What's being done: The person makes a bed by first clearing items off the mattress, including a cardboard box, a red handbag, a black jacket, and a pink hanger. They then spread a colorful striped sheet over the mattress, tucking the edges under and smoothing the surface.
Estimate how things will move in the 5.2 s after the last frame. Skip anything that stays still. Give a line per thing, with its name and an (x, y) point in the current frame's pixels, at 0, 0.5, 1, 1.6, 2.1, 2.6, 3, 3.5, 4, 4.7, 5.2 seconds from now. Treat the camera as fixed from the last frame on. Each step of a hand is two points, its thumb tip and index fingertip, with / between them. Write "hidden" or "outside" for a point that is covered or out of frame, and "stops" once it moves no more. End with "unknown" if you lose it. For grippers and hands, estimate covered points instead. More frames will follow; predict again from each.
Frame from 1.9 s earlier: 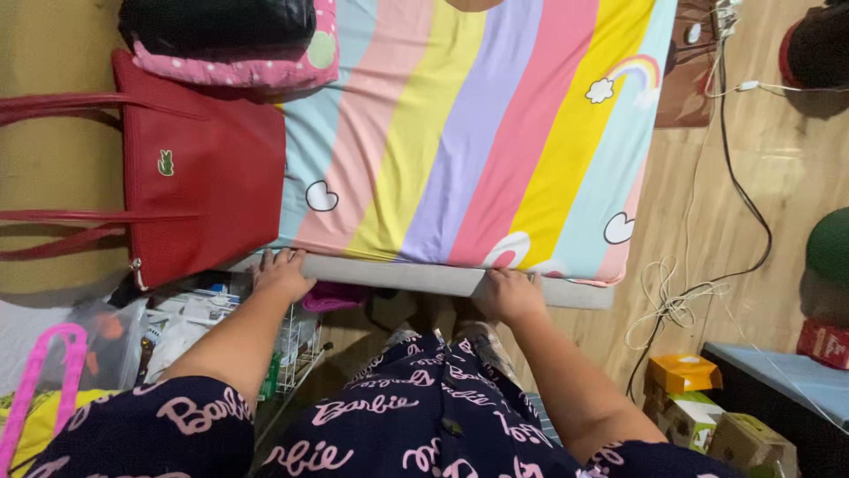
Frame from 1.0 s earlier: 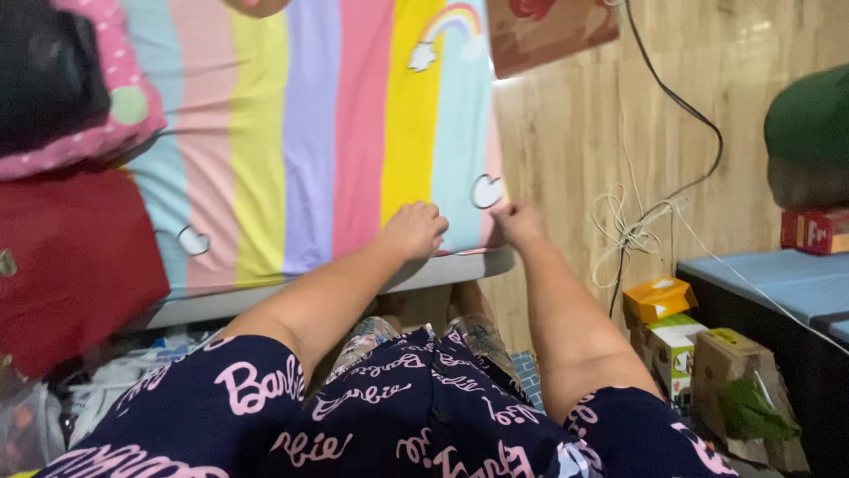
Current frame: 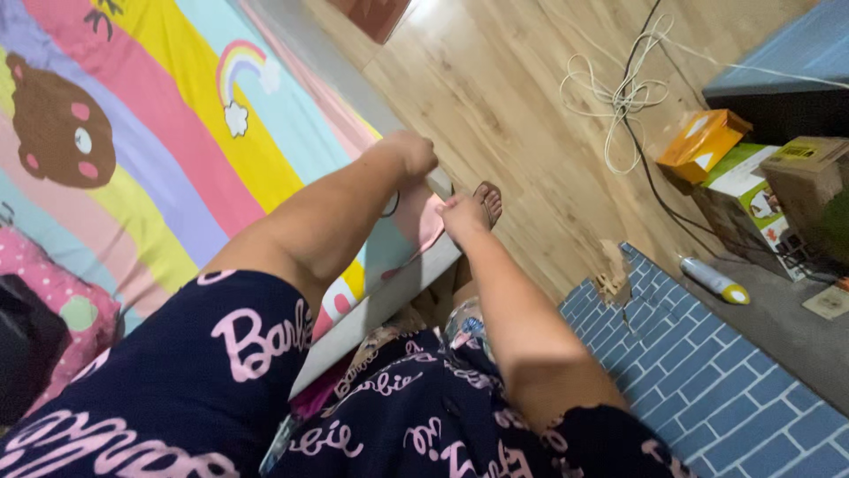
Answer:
pastel striped bed sheet: (186, 146) (181, 131) (176, 135) (179, 135) (177, 136) (178, 136) (180, 134) (165, 140) (174, 139) (159, 139) (156, 146)
left hand: (430, 167)/(422, 165) (416, 192)/(417, 181) (405, 172)/(410, 170) (404, 177)/(405, 174) (407, 183)/(403, 183) (436, 211)/(435, 205) (435, 203)/(428, 196) (402, 199)/(398, 188) (376, 186)/(368, 161) (392, 169)/(385, 149) (376, 150)/(374, 131)
right hand: (438, 209)/(450, 205) (425, 193)/(428, 194) (427, 195)/(433, 196) (432, 210)/(434, 209) (446, 203)/(444, 207) (447, 220)/(461, 209) (447, 205)/(454, 199) (405, 199)/(405, 218) (387, 193)/(399, 189) (364, 188)/(371, 173) (374, 191)/(383, 157)

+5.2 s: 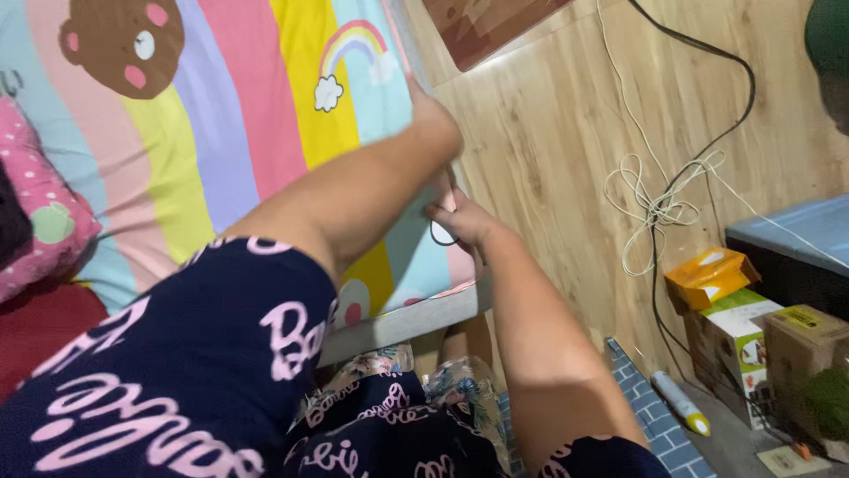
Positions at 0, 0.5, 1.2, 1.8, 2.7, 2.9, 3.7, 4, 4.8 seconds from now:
pastel striped bed sheet: (225, 119) (221, 133) (118, 27) stops
left hand: (434, 170)/(433, 149) (431, 140)/(430, 110) (354, 238)/(311, 169) (168, 344)/outside outside outside unknown
right hand: (424, 211)/(437, 178) (411, 204)/(441, 163) (403, 259)/(406, 185) (263, 324)/(182, 172) (107, 122)/outside unknown

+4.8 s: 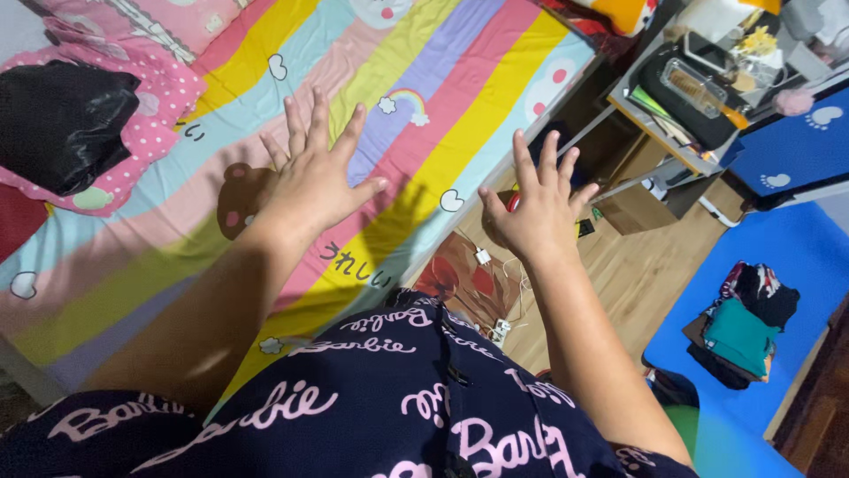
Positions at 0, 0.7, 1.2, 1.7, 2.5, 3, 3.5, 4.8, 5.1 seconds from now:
pastel striped bed sheet: (285, 179) (285, 179) (285, 179) (306, 207) (309, 227) (313, 194) (341, 144) (407, 101) (402, 110)
left hand: (385, 190)/(359, 107) (401, 156)/(388, 100) (409, 180)/(397, 142) (400, 223)/(392, 196) (408, 282)/(404, 280) (427, 258)/(421, 254) (406, 170)/(391, 145) (471, 60)/(456, 49) (464, 69)/(453, 58)
right hand: (479, 196)/(518, 134) (432, 148)/(450, 101) (431, 155)/(438, 116) (424, 170)/(424, 140) (414, 190)/(411, 164) (417, 187)/(416, 158) (424, 170)/(429, 149) (490, 68)/(506, 57) (488, 71)/(504, 62)

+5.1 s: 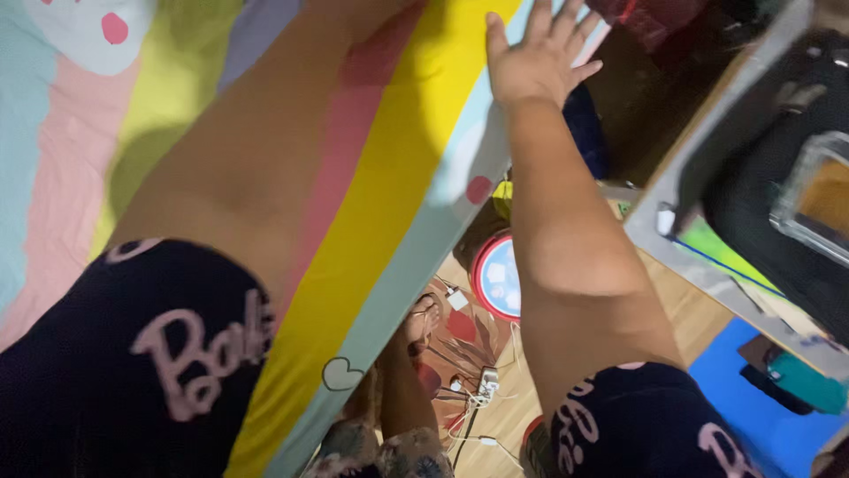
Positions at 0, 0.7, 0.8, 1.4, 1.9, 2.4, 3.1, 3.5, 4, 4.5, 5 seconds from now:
pastel striped bed sheet: (252, 173) (226, 128) (221, 85) outside outside outside outside outside outside outside outside
left hand: (411, 40)/outside (422, 59)/outside (432, 51)/outside (421, 74)/outside (186, 125)/(211, 21) outside (555, 36)/outside (605, 142)/(657, 92) (434, 114)/(494, 24) (551, 109)/outside (600, 185)/(630, 160)
right hand: (491, 27)/outside (518, 131)/(585, 139) (528, 129)/(594, 133) (454, 203)/(524, 154) (270, 241)/(343, 145) (245, 213)/(361, 96) (267, 250)/(346, 109) (269, 249)/(348, 129) (352, 213)/(448, 171) (449, 250)/(483, 254) (348, 262)/(404, 205)

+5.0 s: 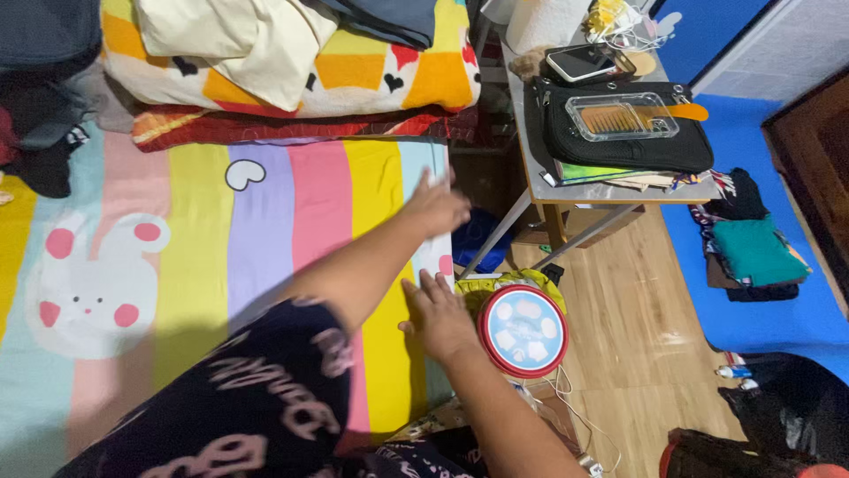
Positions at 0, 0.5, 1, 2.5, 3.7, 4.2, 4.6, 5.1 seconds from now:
pastel striped bed sheet: (219, 299) (206, 351) (167, 405) (185, 349) (161, 287) (187, 250) (199, 258) (146, 309)
left hand: (466, 217)/(469, 204) (251, 294)/(221, 254) (290, 311)/(246, 273) (100, 238)/(72, 218) (369, 219)/(373, 181) (422, 138)/(407, 139) (416, 144)/(409, 138) (353, 238)/(340, 194)
right hand: (407, 324)/(408, 280) (355, 319)/(369, 266) (381, 299)/(401, 259) (281, 330)/(279, 264) (347, 267)/(372, 227) (367, 261)/(366, 230) (365, 265)/(366, 230) (352, 274)/(362, 235)

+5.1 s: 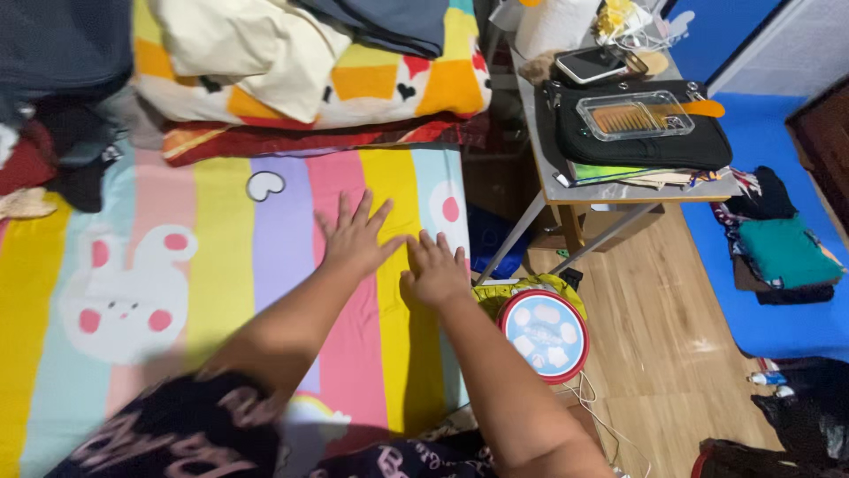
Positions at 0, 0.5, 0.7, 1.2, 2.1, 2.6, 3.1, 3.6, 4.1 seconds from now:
pastel striped bed sheet: (225, 312) (213, 360) (234, 386) (243, 398) (215, 413) (231, 415) (223, 401) (210, 366) (214, 339)
left hand: (401, 241)/(387, 202) (273, 285)/(246, 251) (271, 299)/(241, 266) (276, 287)/(248, 256) (226, 362)/(202, 324) (150, 372)/(114, 355) (134, 381)/(87, 367) (197, 298)/(171, 276) (225, 212)/(176, 197)
right hand: (402, 275)/(408, 238) (398, 301)/(410, 247) (414, 308)/(422, 254) (421, 304)/(420, 254) (369, 354)/(362, 305) (391, 327)/(380, 274) (377, 337)/(371, 286) (373, 339)/(365, 279) (379, 338)/(364, 273)

